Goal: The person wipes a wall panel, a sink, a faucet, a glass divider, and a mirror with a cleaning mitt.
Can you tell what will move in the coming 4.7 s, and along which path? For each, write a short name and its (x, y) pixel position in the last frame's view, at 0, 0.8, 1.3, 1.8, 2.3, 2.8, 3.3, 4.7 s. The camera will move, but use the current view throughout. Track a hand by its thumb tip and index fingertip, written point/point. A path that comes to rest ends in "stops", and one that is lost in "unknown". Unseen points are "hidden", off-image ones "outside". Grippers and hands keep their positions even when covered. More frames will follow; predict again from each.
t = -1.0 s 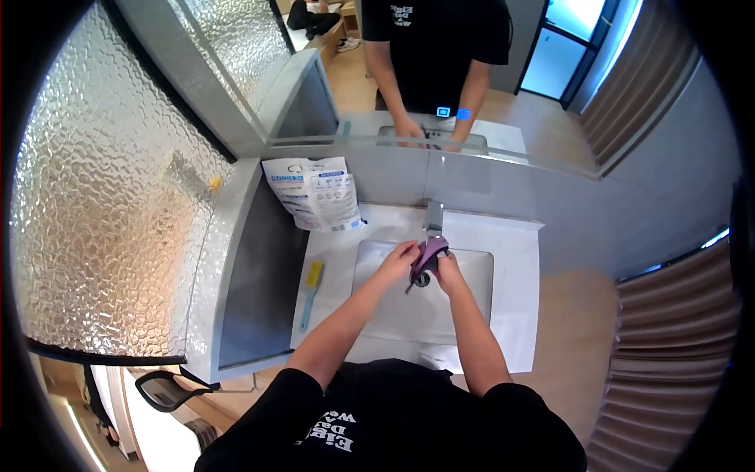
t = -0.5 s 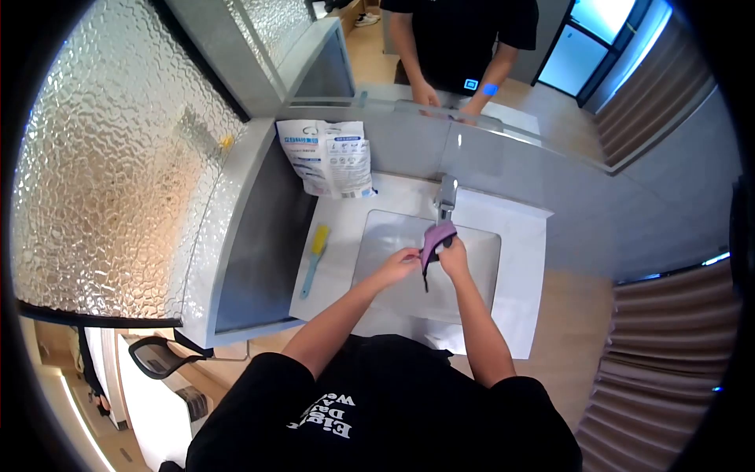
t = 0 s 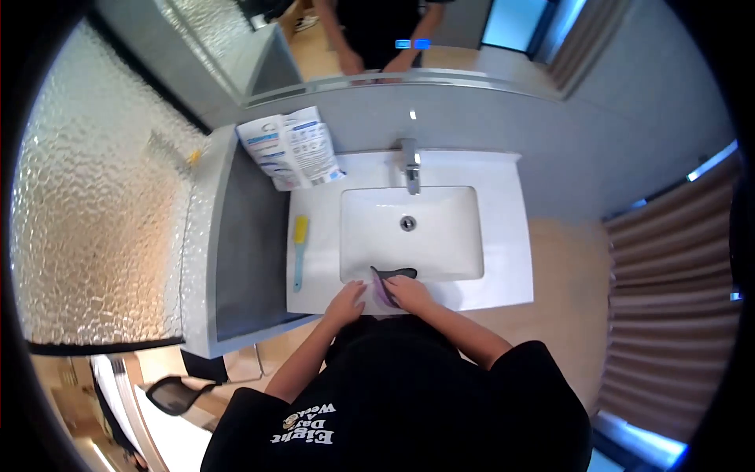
purple and black cleaning mitt: (389, 283) (444, 293) (527, 285) (513, 264) (516, 304) (463, 345) (363, 426) (199, 373)
left hand: (365, 304)/(366, 286) (371, 307)/(366, 286) (409, 300)/(376, 286) (412, 301)/(373, 289) (423, 300)/(386, 291) (484, 353)/(462, 332) (353, 426)/(352, 422) (200, 385)/(196, 380)
right hand: (396, 294)/(388, 281) (444, 317)/(444, 297) (528, 295)/(531, 286) (523, 242)/(523, 237) (525, 298)/(525, 290) (468, 335)/(458, 334) (368, 421)/(369, 425) (203, 367)/(205, 364)

